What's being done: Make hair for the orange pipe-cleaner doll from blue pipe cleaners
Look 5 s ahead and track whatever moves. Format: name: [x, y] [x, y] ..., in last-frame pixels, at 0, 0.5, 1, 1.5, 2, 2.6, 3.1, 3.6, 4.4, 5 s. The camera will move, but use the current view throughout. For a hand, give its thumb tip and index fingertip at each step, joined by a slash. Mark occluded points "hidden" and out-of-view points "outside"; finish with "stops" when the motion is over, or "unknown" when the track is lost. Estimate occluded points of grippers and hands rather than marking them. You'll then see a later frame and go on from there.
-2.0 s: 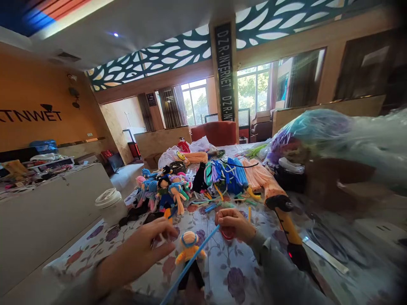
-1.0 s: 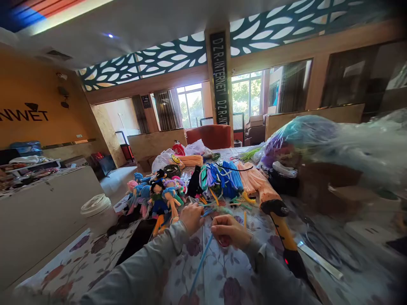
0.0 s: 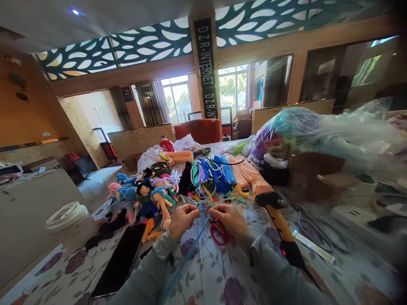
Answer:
long blue pipe cleaner: [188, 256] [199, 255] [195, 256] [190, 259] [188, 260] [184, 259] [187, 253] [190, 248] [190, 254] [155, 267]
short blue pipe cleaner pieces: [202, 209] [206, 213] [205, 215] [206, 218] [206, 218] [195, 209] [193, 209] [192, 210] [199, 214] [131, 281]
red-handled scissors: [219, 232] [219, 232] [219, 232] [219, 232] [219, 232] [219, 232] [219, 232] [215, 230] [218, 226] [217, 220]
left hand: [201, 211]/[199, 214] [208, 219]/[204, 223] [210, 222]/[205, 226] [210, 226]/[206, 228] [209, 225]/[204, 229] [200, 212]/[197, 216] unknown
right hand: [208, 209]/[211, 216] [209, 207]/[210, 215] [210, 207]/[208, 210] [209, 210]/[211, 215] [216, 205]/[216, 209] [217, 205]/[218, 214] unknown

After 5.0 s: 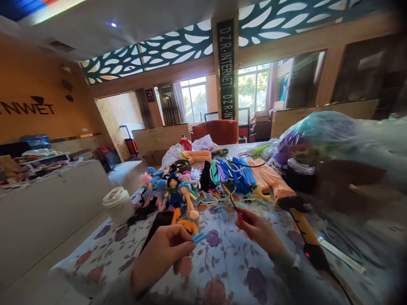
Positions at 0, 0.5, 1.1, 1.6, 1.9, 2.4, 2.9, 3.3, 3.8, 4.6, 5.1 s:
long blue pipe cleaner: [196, 241] outside outside outside outside outside outside [201, 296] [233, 252] [229, 233] [243, 193]
short blue pipe cleaner pieces: [199, 236] outside outside outside outside outside [163, 277] [214, 243] hidden hidden [204, 200]
red-handled scissors: [238, 216] outside outside outside outside outside [196, 250] [229, 227] [239, 204] [246, 199] [237, 207]
left hand: [197, 245]/[189, 250] outside outside outside outside outside [163, 298]/[157, 304] [219, 253]/[212, 257] [237, 220]/[233, 224] [208, 193]/[204, 197] [206, 199]/[208, 200]
right hand: [236, 221]/[230, 211] outside outside outside outside outside [162, 283]/[175, 256] [215, 242]/[218, 227] [232, 213]/[232, 205] [241, 194]/[240, 195] [232, 210]/[231, 204]

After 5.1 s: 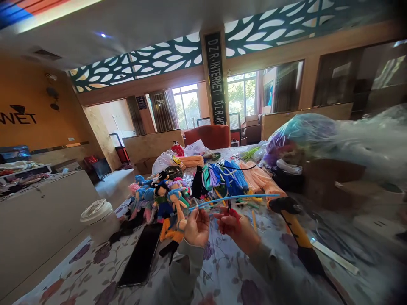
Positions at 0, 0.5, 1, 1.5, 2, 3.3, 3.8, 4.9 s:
long blue pipe cleaner: [234, 197] [240, 194] [246, 190] [235, 188] [231, 190] [241, 202] [235, 204] [224, 221]
short blue pipe cleaner pieces: [194, 208] [204, 214] [216, 221] [219, 224] [217, 227] [216, 224] [216, 226] [209, 217]
red-handled scissors: [229, 213] [232, 215] [236, 213] [231, 216] [231, 219] [232, 233] [231, 233] [235, 217]
right hand: [222, 217]/[222, 210] [220, 213]/[224, 208] [223, 212]/[227, 209] [220, 221]/[224, 216] [218, 223]/[224, 220] [220, 236]/[228, 238] [220, 235]/[231, 241] [232, 220]/[228, 215]

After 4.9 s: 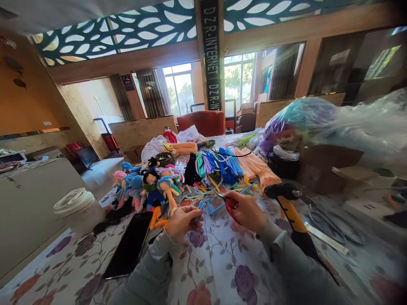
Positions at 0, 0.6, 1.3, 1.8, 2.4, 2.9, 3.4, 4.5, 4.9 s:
long blue pipe cleaner: [218, 209] [216, 215] [229, 201] [222, 194] [219, 190] [222, 192] [224, 189] [229, 189] [229, 188]
short blue pipe cleaner pieces: [201, 206] [203, 209] [205, 218] [204, 211] [204, 208] [206, 209] stops
red-handled scissors: [229, 205] [222, 209] [215, 221] [229, 206] [228, 219] stops
left hand: [206, 211]/[201, 214] [208, 213]/[204, 217] [216, 221]/[212, 227] [210, 217]/[204, 219] [209, 214]/[204, 217] [210, 216]/[206, 220] stops
right hand: [225, 208]/[222, 203] [226, 210]/[217, 205] [221, 220]/[210, 216] [219, 206]/[220, 204] [215, 223]/[225, 228] [215, 224]/[224, 228] [214, 224]/[224, 227] [215, 225]/[220, 227] [215, 222]/[218, 226]

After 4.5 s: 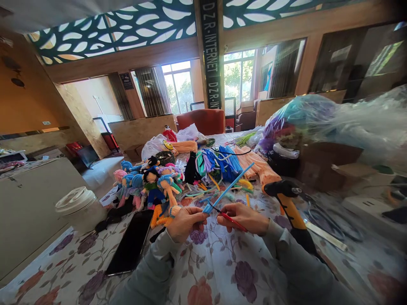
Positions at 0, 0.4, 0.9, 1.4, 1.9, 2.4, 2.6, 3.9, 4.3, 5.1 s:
long blue pipe cleaner: [229, 186] [229, 186] [225, 190] [222, 200] [215, 209] [214, 212] [213, 212] [222, 190] stops
red-handled scissors: [226, 218] [226, 217] [226, 217] [229, 218] [223, 202] [220, 206] [219, 210] [225, 205] [224, 206] [230, 217]
left hand: [211, 214]/[207, 218] [211, 214]/[207, 219] [211, 215]/[206, 219] [212, 217]/[207, 223] [205, 208]/[201, 211] [209, 210]/[203, 214] [208, 210]/[205, 213] [213, 217]/[212, 216] [214, 216]/[213, 219] [210, 209]/[207, 214]
right hand: [215, 222]/[220, 224] [215, 219]/[218, 223] [216, 220]/[226, 227] [217, 221]/[230, 230] [224, 206]/[217, 197] [223, 206]/[215, 202] [222, 209]/[212, 205] [213, 206]/[216, 200] [213, 206]/[216, 200] [218, 220]/[229, 226]

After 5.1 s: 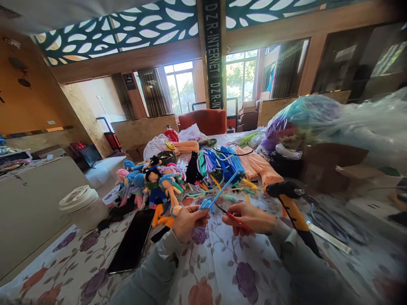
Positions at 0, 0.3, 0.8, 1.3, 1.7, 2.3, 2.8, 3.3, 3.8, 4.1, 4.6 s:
long blue pipe cleaner: [223, 188] [227, 191] [228, 193] [227, 193] [227, 195] [227, 201] [223, 215] [224, 218] [225, 197] [225, 197] [218, 195]
red-handled scissors: [231, 217] [231, 218] [230, 218] [230, 218] [229, 218] [229, 220] [235, 205] [225, 204] [222, 209] [219, 213] [226, 203]
left hand: [211, 209]/[208, 214] [213, 211]/[210, 217] [215, 213]/[210, 220] [215, 213]/[210, 221] [215, 213]/[209, 220] [215, 215]/[210, 221] [211, 211]/[207, 215] [205, 210]/[207, 212] [209, 212]/[211, 212] [215, 217]/[214, 216] [214, 216]/[213, 215]
right hand: [219, 220]/[230, 226] [219, 220]/[229, 227] [219, 220]/[228, 227] [218, 219]/[229, 227] [217, 220]/[230, 226] [216, 222]/[232, 228] [225, 209]/[226, 207] [231, 209]/[224, 204] [225, 207]/[217, 203] [223, 212]/[212, 207] [221, 204]/[218, 197]

